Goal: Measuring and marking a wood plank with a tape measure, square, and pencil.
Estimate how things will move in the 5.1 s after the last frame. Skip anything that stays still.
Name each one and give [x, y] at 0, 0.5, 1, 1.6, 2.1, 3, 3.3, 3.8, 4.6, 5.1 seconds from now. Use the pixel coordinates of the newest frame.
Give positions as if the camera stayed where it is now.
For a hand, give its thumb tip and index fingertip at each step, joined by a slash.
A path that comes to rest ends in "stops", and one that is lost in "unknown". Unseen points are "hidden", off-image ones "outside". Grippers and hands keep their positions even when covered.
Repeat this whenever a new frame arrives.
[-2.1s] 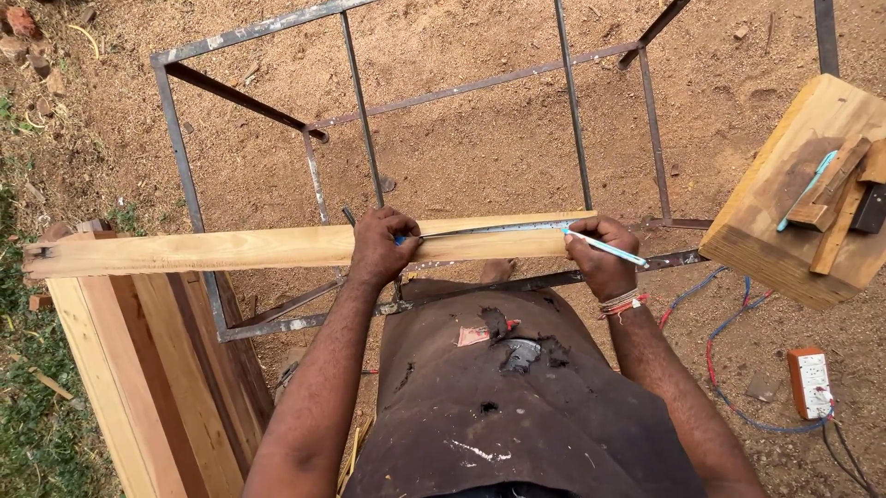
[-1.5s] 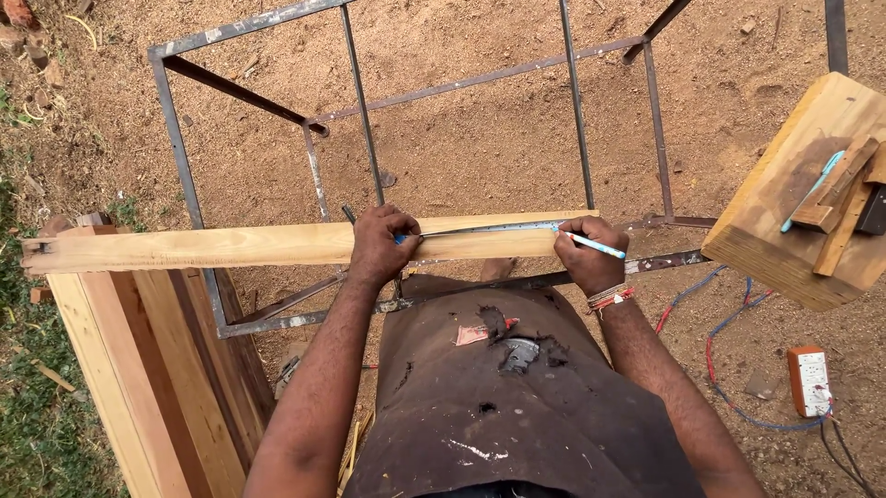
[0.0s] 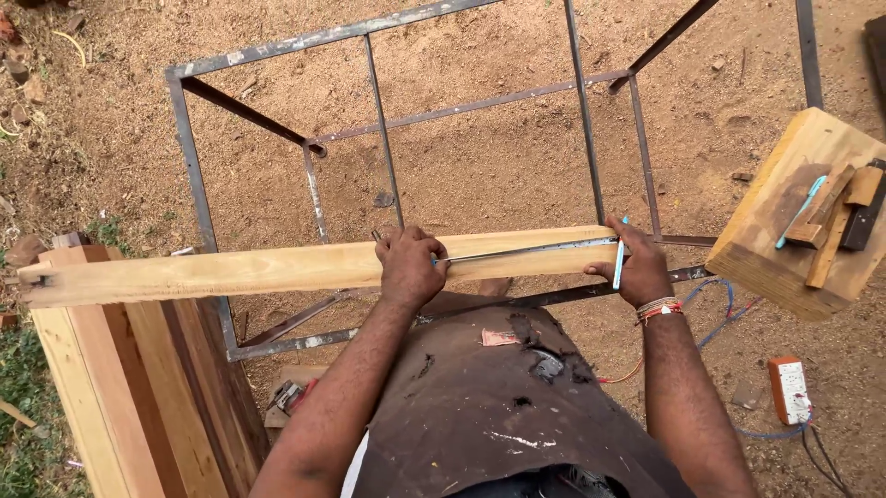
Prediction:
white and light blue pen: [619, 256] [635, 257] [640, 262] [609, 273] [601, 272] [662, 274] [634, 254] [632, 257] [602, 274] [598, 270]
right hand: [584, 271]/[611, 218] [615, 235]/[619, 224] [623, 240]/[614, 232] [587, 252]/[595, 252] [579, 253]/[586, 253] [649, 242]/[650, 241] [616, 230]/[619, 228] [615, 231]/[618, 232] [584, 255]/[588, 253] [580, 253]/[583, 249]

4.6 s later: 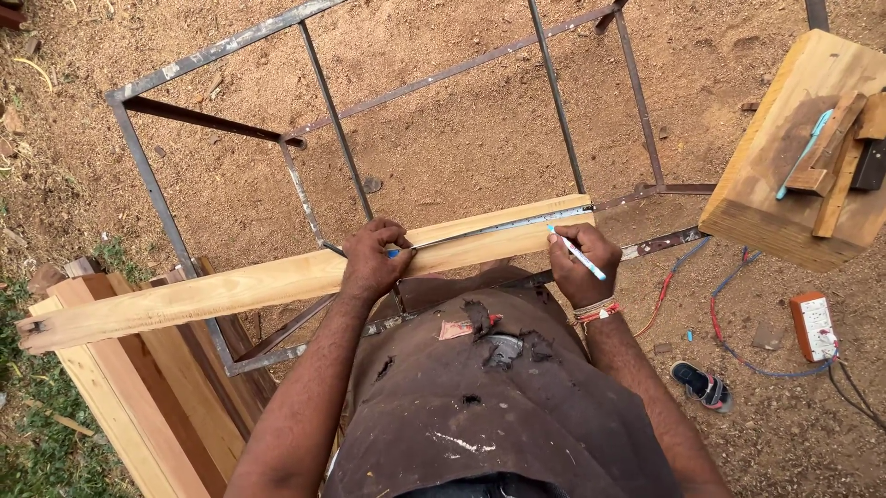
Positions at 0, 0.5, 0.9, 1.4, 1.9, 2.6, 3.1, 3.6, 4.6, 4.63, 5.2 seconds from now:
blue tape measure: [392, 253] [391, 255] [392, 254] [392, 254] [393, 252] [396, 257] [432, 313] [416, 322] [431, 292] [432, 294] [408, 282]
white and light blue pen: [577, 253] [572, 249] [603, 244] [613, 229] [621, 217] [621, 209] [588, 191] [648, 197] [646, 249] [644, 250] [656, 217]
left hand: [413, 255]/[408, 253] [411, 255]/[408, 253] [411, 255]/[408, 253] [413, 255]/[408, 252] [413, 254]/[407, 250] [412, 255]/[407, 253] [441, 309]/[441, 301] [425, 317]/[429, 302] [438, 290]/[442, 284] [440, 295]/[443, 290] [419, 278]/[419, 272]
right hand: [556, 235]/[560, 232] [551, 233]/[555, 228] [580, 223]/[584, 221] [593, 207]/[598, 199] [590, 205]/[593, 201] [594, 195]/[600, 189] [551, 185]/[557, 169] [631, 161]/[624, 151] [608, 249]/[612, 234] [608, 254]/[611, 239] [629, 212]/[621, 193]

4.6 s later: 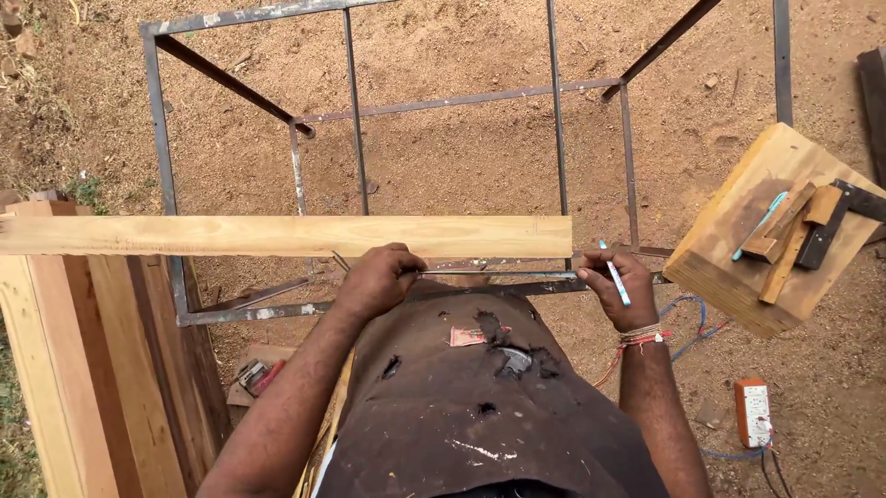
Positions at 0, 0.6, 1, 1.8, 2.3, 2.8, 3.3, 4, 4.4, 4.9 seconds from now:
blue tape measure: [410, 273] [388, 258] [366, 253] stops
white and light blue pen: [615, 274] [630, 243] [578, 229] [571, 227] [572, 226] [591, 230] [589, 226] [609, 235] stops
left hand: [417, 275]/[421, 271] [400, 256]/[401, 251] [362, 221]/[362, 217] stops
right hand: [581, 271]/[587, 259] [608, 232]/[603, 217] [547, 227]/[543, 223] [544, 228]/[544, 225] [543, 226]/[545, 223] [563, 226]/[565, 225] [559, 226]/[560, 227] [579, 227]/[581, 224] stops

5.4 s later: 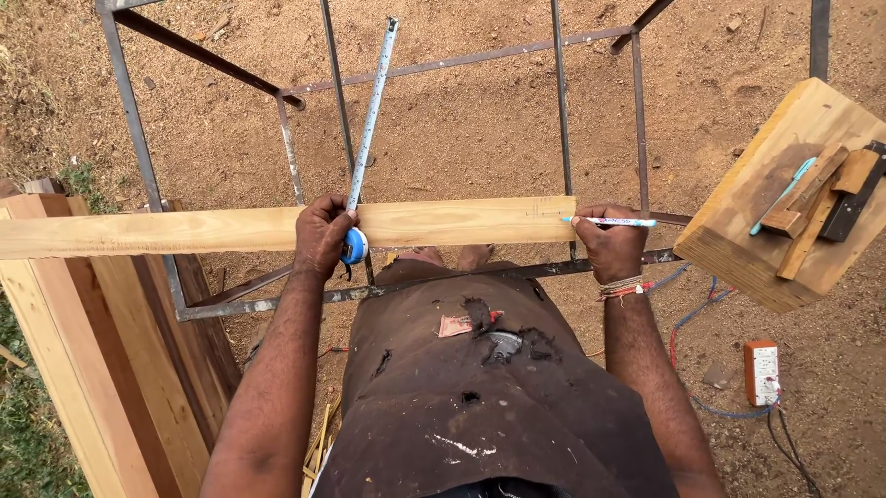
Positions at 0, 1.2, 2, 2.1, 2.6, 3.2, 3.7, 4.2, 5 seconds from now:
blue tape measure: [354, 246] [355, 250] [358, 248] [358, 249] [358, 250] [400, 238] [405, 225] stops
white and light blue pen: [609, 221] [591, 221] [572, 220] [572, 221] [587, 222] [617, 248] [608, 228] stops
left hand: [352, 216]/[353, 210] [355, 216]/[354, 210] [356, 216]/[354, 210] [356, 215]/[355, 209] [358, 218]/[357, 214] [415, 239]/[415, 235] [415, 224]/[415, 222] stops
right hand: [576, 220]/[580, 219] [561, 217]/[563, 217] [543, 217]/[546, 217] [543, 218]/[546, 216] [551, 222]/[552, 223] [589, 222]/[594, 210] [589, 203]/[585, 197] stops

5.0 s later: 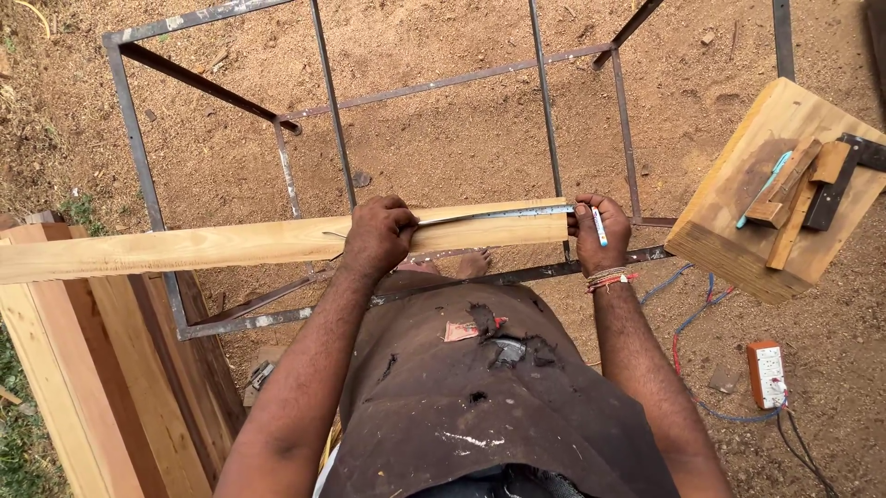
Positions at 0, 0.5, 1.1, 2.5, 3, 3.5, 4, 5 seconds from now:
white and light blue pen: [599, 227] [599, 226] [562, 227] [600, 226] [579, 226] [579, 226] [601, 229] [597, 227]
right hand: [581, 204]/[577, 200] [580, 204]/[578, 198] [534, 223]/[533, 218] [567, 213]/[564, 212] [550, 219]/[550, 215] [549, 221]/[551, 216] [572, 219]/[574, 218] [567, 221]/[569, 220]

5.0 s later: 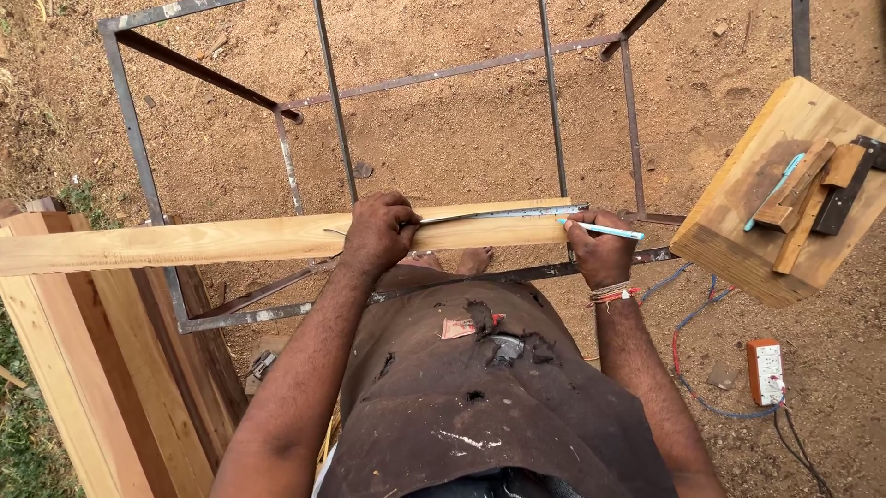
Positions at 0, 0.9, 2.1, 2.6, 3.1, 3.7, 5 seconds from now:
blue tape measure: [406, 225] [402, 227] [329, 215] [350, 208] [347, 241] stops
white and light blue pen: [601, 228] [668, 237] hidden hidden hidden [617, 298] [604, 273]
black try square: [846, 188] [846, 188] hidden hidden hidden [538, 225] [558, 233]
left hand: [417, 225]/[418, 223] [419, 229]/[418, 227] [358, 209]/[350, 204] [373, 204]/[363, 188] [636, 285]/[642, 291] [495, 203]/[492, 214] [521, 209]/[522, 179]
right hand: [570, 222]/[572, 221] [667, 214]/[683, 204] unknown

